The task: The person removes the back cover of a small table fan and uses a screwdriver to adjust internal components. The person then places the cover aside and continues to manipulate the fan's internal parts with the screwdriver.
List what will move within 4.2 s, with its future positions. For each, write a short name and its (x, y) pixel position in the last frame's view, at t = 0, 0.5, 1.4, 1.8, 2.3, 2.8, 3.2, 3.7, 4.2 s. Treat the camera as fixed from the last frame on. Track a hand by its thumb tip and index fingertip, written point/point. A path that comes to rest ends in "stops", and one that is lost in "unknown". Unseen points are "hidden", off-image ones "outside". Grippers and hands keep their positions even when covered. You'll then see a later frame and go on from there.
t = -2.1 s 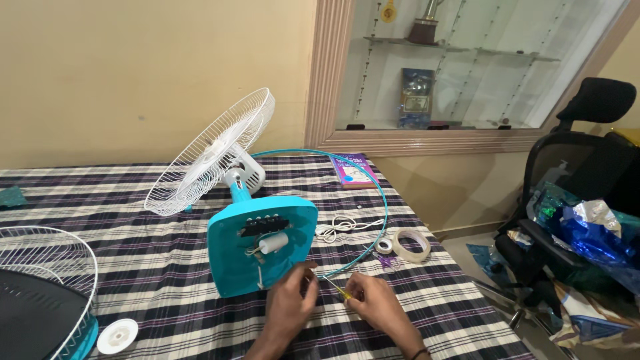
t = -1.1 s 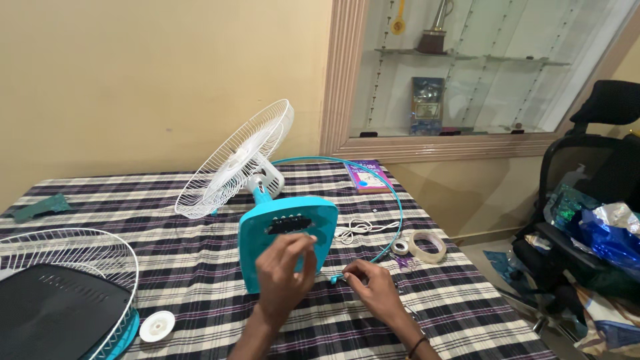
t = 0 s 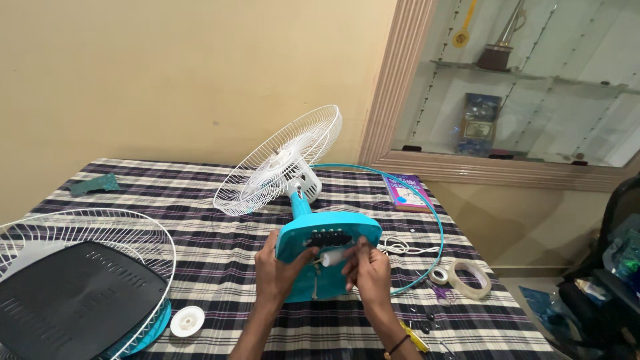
small metal screw: hidden hidden (358, 248) (360, 247) (374, 266) (379, 273) (398, 300) (418, 303) (425, 310)
left hand: (317, 249)/(298, 237) (319, 251)/(299, 236) (319, 250)/(296, 234) (339, 256)/(322, 245) (370, 266)/(373, 266) (375, 270)/(377, 274) (394, 301)/(392, 300) (392, 308)/(392, 301) (383, 307)/(382, 290)
right hand: (364, 238)/(345, 257) (355, 241)/(349, 254) (359, 250)/(359, 244) (365, 250)/(363, 246) (377, 268)/(376, 263) (385, 279)/(386, 262) (402, 305)/(400, 295) (418, 308)/(416, 301) (428, 316)/(428, 309)

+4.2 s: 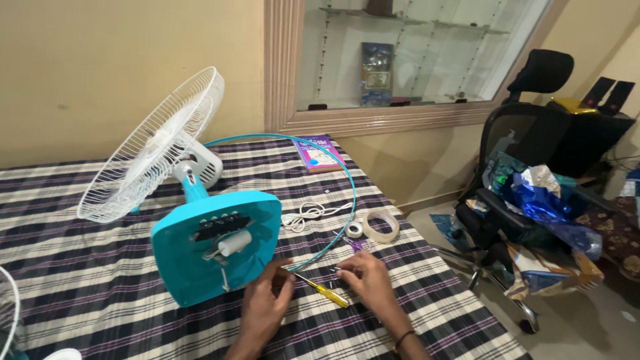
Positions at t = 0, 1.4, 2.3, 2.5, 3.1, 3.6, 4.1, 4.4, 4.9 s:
yellow-handled screwdriver: (324, 291) (324, 291) (313, 289) (314, 278) (285, 262) (232, 248) (245, 251) (238, 256) (220, 262)
left hand: (291, 279)/(289, 262) (285, 277)/(282, 261) (196, 246)/(175, 243) (169, 241)/(126, 237) (204, 240)/(148, 206) (201, 239)/(179, 215) (198, 238)/(162, 200) (204, 239)/(186, 213) (202, 238)/(185, 221)
right hand: (339, 273)/(339, 266) (330, 271)/(331, 267) (316, 297)/(319, 288) (315, 284)/(313, 272) (294, 268)/(284, 262) (237, 258)/(237, 243) (246, 258)/(245, 245) (240, 265)/(240, 248) (229, 274)/(221, 252)

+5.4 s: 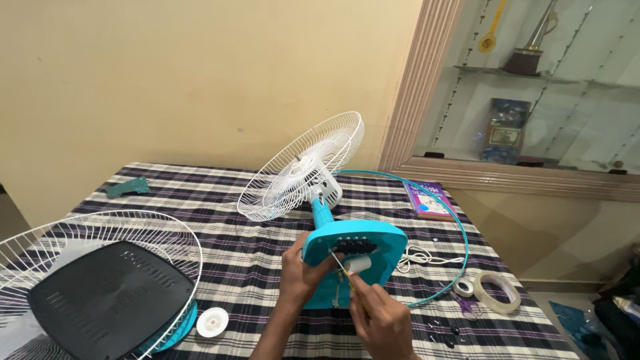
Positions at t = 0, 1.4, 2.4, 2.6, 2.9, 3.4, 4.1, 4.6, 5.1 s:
yellow-handled screwdriver: (347, 274) (345, 270) (354, 274) (360, 280) (349, 269) (365, 282) (355, 272) (349, 267) (346, 265)
right hand: (353, 295)/(352, 270) (353, 296)/(349, 266) (358, 290)/(354, 267) (360, 288)/(356, 269) (365, 294)/(353, 264) (377, 295)/(356, 265) (362, 289)/(357, 265) (360, 296)/(352, 262) (360, 296)/(350, 259)

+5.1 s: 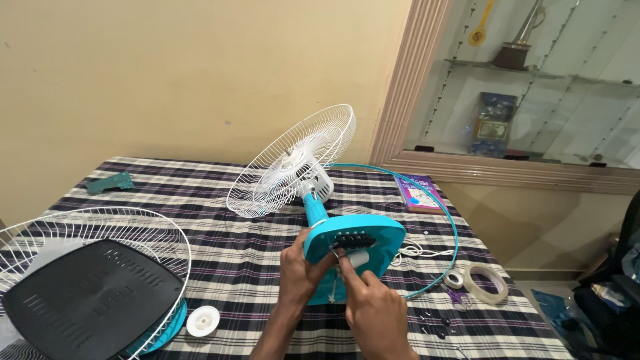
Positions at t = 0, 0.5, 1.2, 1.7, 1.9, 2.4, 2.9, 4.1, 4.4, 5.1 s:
yellow-handled screwdriver: (338, 259) (353, 278) (345, 268) (344, 267) (341, 263) (355, 274) (357, 280) (345, 271) (339, 262) (357, 280)
left hand: (341, 251)/(327, 230) (342, 251)/(327, 233) (342, 251)/(326, 231) (342, 251)/(326, 230) (343, 252)/(327, 232) (340, 252)/(326, 234) (341, 254)/(328, 228) (341, 251)/(327, 229) (341, 251)/(327, 230) (342, 260)/(317, 214)
right hand: (351, 290)/(342, 253) (357, 285)/(341, 257) (349, 275)/(338, 280) (345, 283)/(349, 264) (349, 283)/(351, 260) (346, 279)/(346, 263) (361, 276)/(338, 275) (346, 280)/(342, 265) (355, 295)/(348, 258) (357, 283)/(348, 283)

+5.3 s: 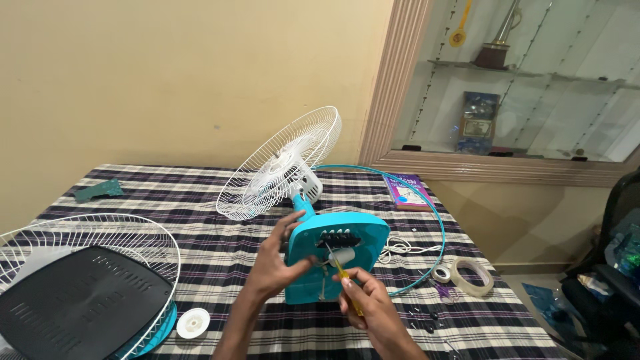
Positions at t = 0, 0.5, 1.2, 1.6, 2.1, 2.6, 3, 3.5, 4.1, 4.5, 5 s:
yellow-handled screwdriver: (344, 277) (335, 277) (333, 280) (332, 278) (330, 274) (336, 277) (341, 280) (339, 279) (330, 271) (329, 270) (330, 265)
left hand: (316, 262)/(304, 212) (284, 227)/(300, 219) (285, 229)/(310, 233) (286, 229)/(309, 239) (287, 231)/(309, 239) (285, 232)/(309, 235) (284, 231)/(306, 222) (288, 231)/(310, 228) stops
right hand: (345, 280)/(334, 280) (341, 281)/(329, 287) (338, 278)/(322, 288) (337, 276)/(320, 285) (328, 284)/(330, 263) (334, 281)/(331, 268) (346, 273)/(326, 284) (345, 271)/(325, 281) (334, 276)/(321, 278) (331, 285)/(331, 260) (333, 280)/(332, 259)

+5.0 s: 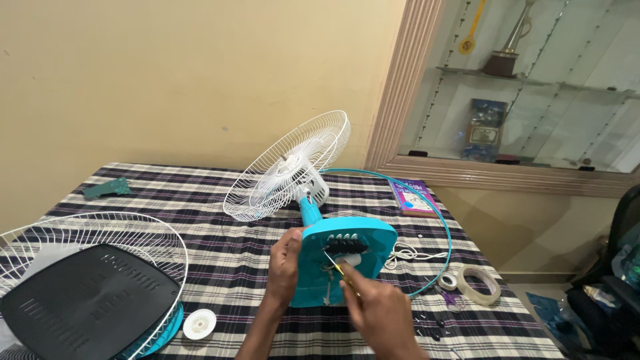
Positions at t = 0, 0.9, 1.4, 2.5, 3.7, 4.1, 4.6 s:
yellow-handled screwdriver: (340, 270) (349, 284) (349, 280) (348, 279) (347, 278) (342, 274) (341, 281)
left hand: (296, 233)/(318, 233) (321, 254)/(316, 233) (321, 253)/(317, 235) (321, 254)/(317, 247) (324, 256)/(319, 234) (324, 257)/(320, 241) (321, 258)/(319, 242)
right hand: (343, 286)/(341, 264) (355, 281)/(338, 289) (355, 277)/(337, 283) (355, 293)/(334, 264) (354, 275)/(339, 272) (344, 276)/(336, 267) (342, 293)/(332, 265)

